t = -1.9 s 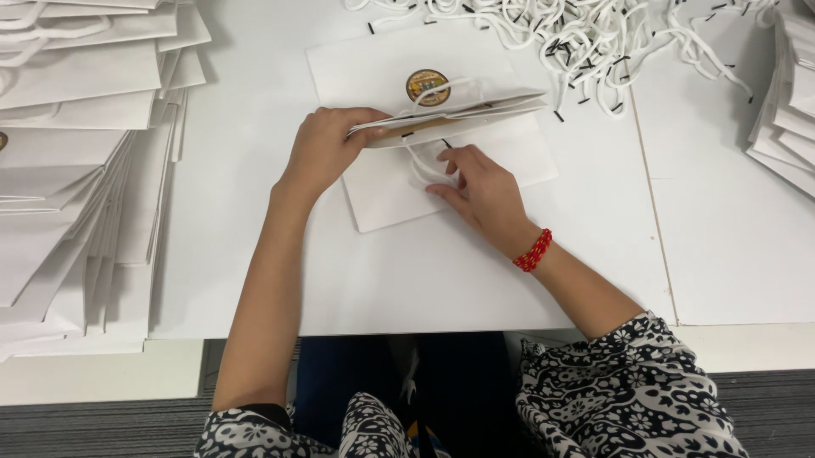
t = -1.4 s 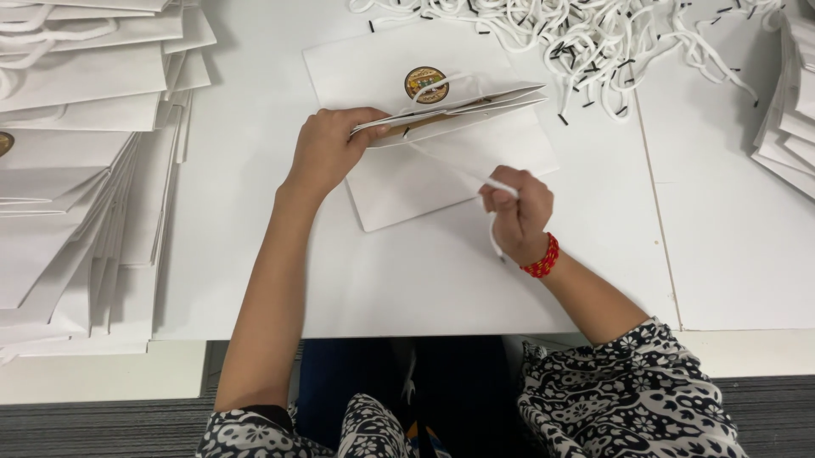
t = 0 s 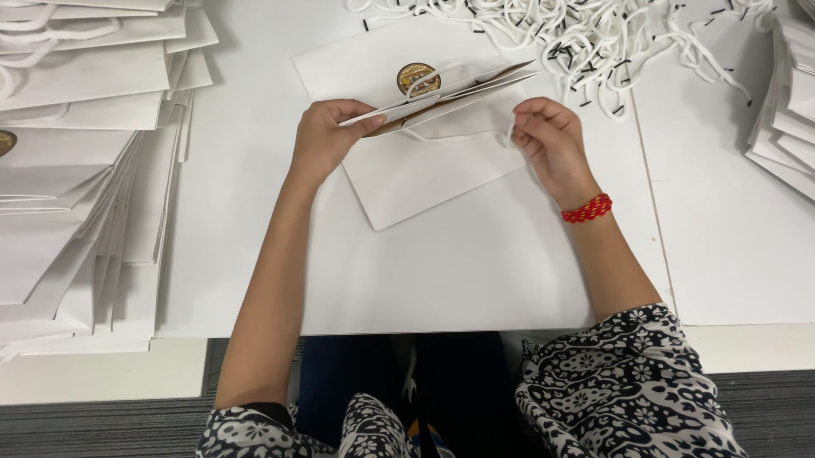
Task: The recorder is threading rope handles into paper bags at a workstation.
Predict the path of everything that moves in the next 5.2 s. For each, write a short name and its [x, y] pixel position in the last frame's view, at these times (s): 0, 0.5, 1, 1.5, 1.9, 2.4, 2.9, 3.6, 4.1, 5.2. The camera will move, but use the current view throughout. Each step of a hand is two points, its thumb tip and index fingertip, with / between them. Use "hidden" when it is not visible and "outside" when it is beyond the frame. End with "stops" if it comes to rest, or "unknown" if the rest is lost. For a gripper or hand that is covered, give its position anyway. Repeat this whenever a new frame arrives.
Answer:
white paper bag with round logo: [427, 121] [432, 133] [433, 135] stops
white rope handle with black tips: [478, 134] [466, 149] [464, 152] [447, 156] [455, 151] [453, 153] [453, 155] [452, 156] [452, 156] [444, 161]
left hand: [381, 119]/[377, 118] [388, 144]/[382, 135] [372, 136]/[385, 140] [395, 161]/[404, 130] [394, 161]/[404, 129] [393, 164]/[404, 133] [393, 164]/[403, 135] [392, 164]/[404, 135] [388, 159]/[405, 141] [387, 156]/[404, 144]
right hand: [524, 115]/[519, 110] [496, 140]/[488, 136] [494, 136]/[488, 135] [462, 173]/[466, 166] [492, 141]/[498, 138] [489, 139]/[505, 137] [489, 140]/[507, 137] [487, 134]/[504, 132] [486, 135]/[495, 128] [495, 143]/[493, 140]

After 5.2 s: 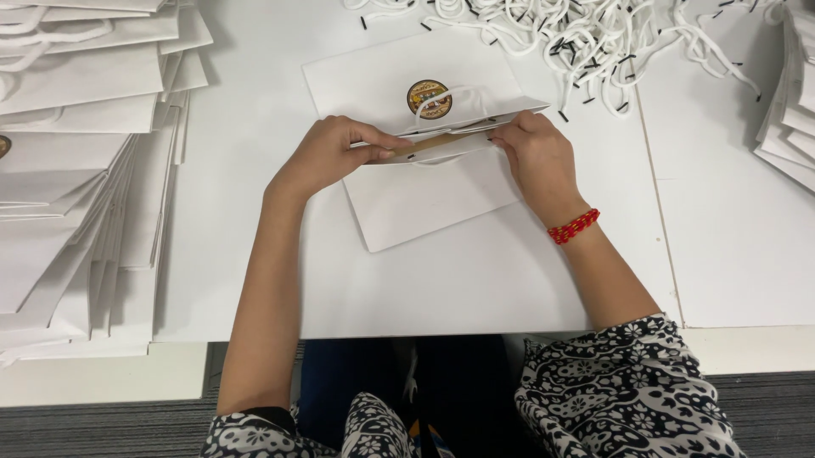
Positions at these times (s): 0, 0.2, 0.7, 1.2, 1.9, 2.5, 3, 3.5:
white paper bag with round logo: [430, 137] [431, 138] [433, 138] [436, 138] [442, 148] [447, 150] [441, 152] [446, 156]
white rope handle with black tips: [446, 159] [446, 158] [447, 158] [463, 152] [457, 216] [444, 182] [431, 223] [410, 204]
left hand: [388, 155]/[405, 142] [387, 154]/[404, 143] [387, 152]/[405, 140] [384, 154]/[408, 139] [386, 156]/[406, 140] [398, 165]/[409, 164] [393, 131]/[404, 129] [354, 142]/[328, 118]
right hand: [498, 140]/[495, 137] [503, 137]/[497, 136] [511, 138]/[502, 132] [445, 184]/[451, 161] [408, 280]/[400, 267] [463, 170]/[462, 140] [417, 261]/[387, 243] [424, 202]/[427, 151]

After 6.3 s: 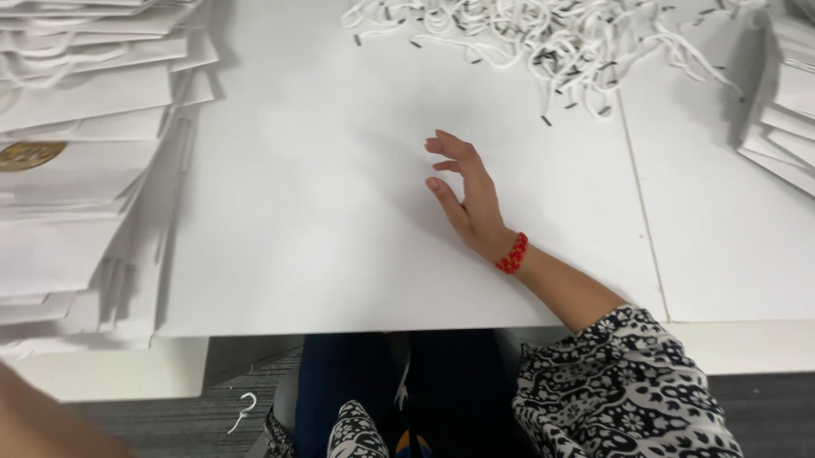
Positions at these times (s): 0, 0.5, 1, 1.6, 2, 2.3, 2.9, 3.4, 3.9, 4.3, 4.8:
white paper bag with round logo: hidden outside outside outside outside outside [758, 132] [462, 231] [444, 200] stops
white rope handle with black tips: hidden hidden hidden hidden hidden hidden hidden hidden [551, 103] [592, 96] [456, 167]
right hand: [430, 175]/[438, 131] [652, 112]/[675, 88] outside outside outside outside [779, 111]/[771, 88] [416, 271]/[405, 240] [544, 125]/[556, 121] [600, 99]/[599, 94] [457, 152]/[438, 143]

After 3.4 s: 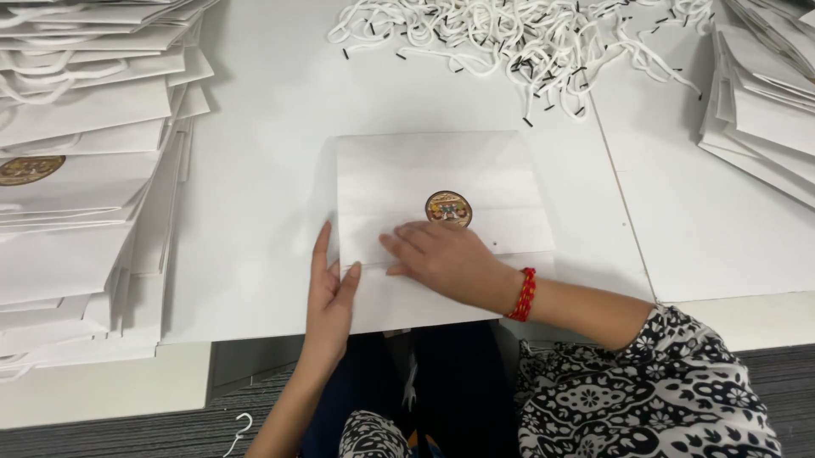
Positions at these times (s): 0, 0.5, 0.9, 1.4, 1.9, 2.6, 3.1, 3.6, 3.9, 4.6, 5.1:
white paper bag with round logo: [446, 223] [428, 194] [428, 194] [425, 189] [424, 183] [423, 183] [425, 182] stops
white rope handle with black tips: hidden [531, 101] [569, 93] [440, 160] [463, 165] [457, 164] stops
left hand: [361, 266]/[333, 222] [364, 222]/[333, 168] [403, 230]/[400, 164] [385, 204]/[374, 190] [375, 206]/[377, 192] [375, 191]/[378, 187] [375, 192]/[383, 189] stops
right hand: [401, 263]/[390, 232] [525, 122]/[536, 118] [577, 96]/[576, 91] [440, 146]/[421, 137] [406, 192]/[398, 189] [395, 198]/[392, 185] [398, 202]/[393, 197] [403, 199]/[395, 194] stops

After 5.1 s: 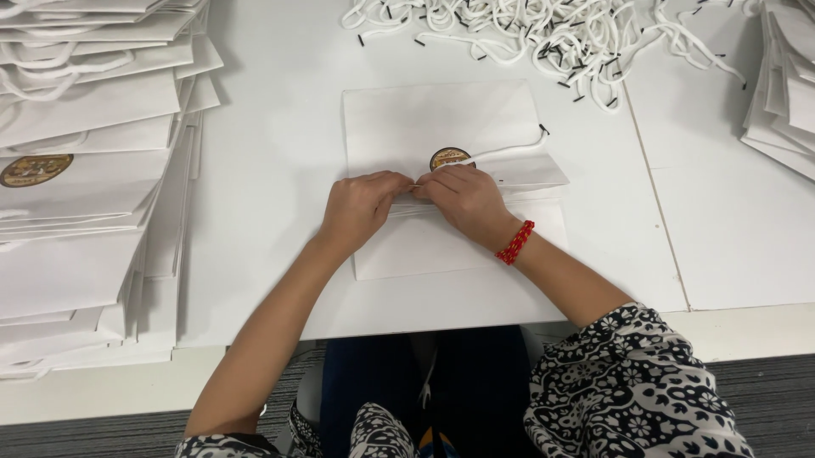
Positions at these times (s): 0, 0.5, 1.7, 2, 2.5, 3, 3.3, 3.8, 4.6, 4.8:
white paper bag with round logo: [453, 179] [452, 175] [436, 164] [433, 161] [428, 159] [428, 159] [428, 157] [426, 159] stops
white rope handle with black tips: [485, 154] [483, 150] [470, 158] [483, 160] [459, 162] [461, 123] [449, 135] [443, 129] stops
left hand: [391, 187]/[407, 185] [393, 187]/[406, 185] [417, 190]/[418, 159] [457, 196]/[460, 163] [451, 188]/[445, 154] [454, 190]/[416, 133] [454, 187]/[414, 137] [450, 174]/[418, 149] [439, 161]/[418, 145] [439, 160]/[415, 149]
right hand: [426, 192]/[423, 192] [426, 195]/[423, 190] [522, 123]/[528, 112] [523, 126]/[527, 123] [477, 157]/[470, 151] [504, 129]/[500, 128] [478, 162]/[482, 159] [471, 165]/[476, 167] [477, 170]/[476, 169] [479, 171]/[474, 168]

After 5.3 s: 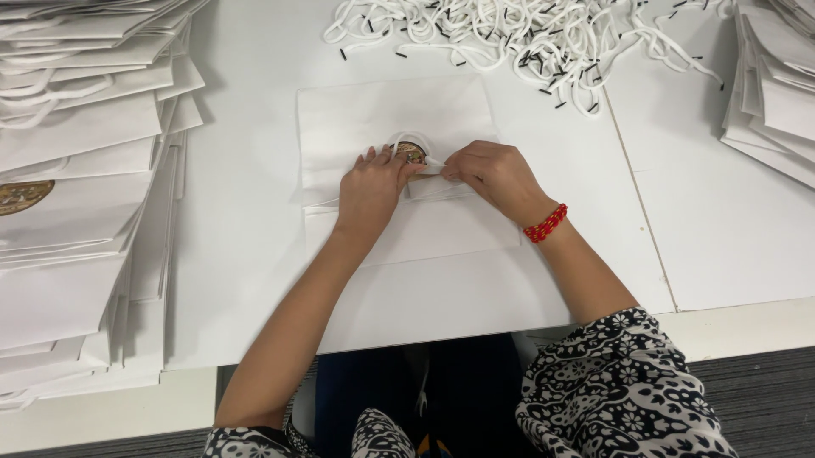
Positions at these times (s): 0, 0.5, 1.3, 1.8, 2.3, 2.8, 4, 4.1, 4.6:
white paper bag with round logo: [406, 170] [406, 169] [422, 169] [422, 167] [419, 160] [416, 137] [416, 138] [418, 137] [424, 126]
white rope handle with black tips: [419, 137] [418, 136] [443, 155] [430, 137] [439, 130] [428, 105] [426, 105] [430, 103] [435, 91]
white rope handle with black tips: hidden hidden [574, 74] [576, 85] [556, 148] [555, 139] [605, 134] [628, 140] [614, 124]
left hand: [421, 168]/[398, 158] [424, 172]/[399, 160] [409, 207]/[410, 164] [386, 163]/[387, 165] [394, 191]/[403, 184] [376, 177]/[367, 117] [360, 137]/[336, 153] [362, 138]/[339, 154] [378, 156]/[364, 152]
right hand: [454, 175]/[451, 174] [446, 186]/[451, 166] [552, 107]/[551, 95] [568, 108]/[568, 107] [495, 119]/[509, 120] [595, 77]/[608, 56] [707, 79]/[711, 75] [748, 91]/[758, 93] [683, 30]/[677, 29]

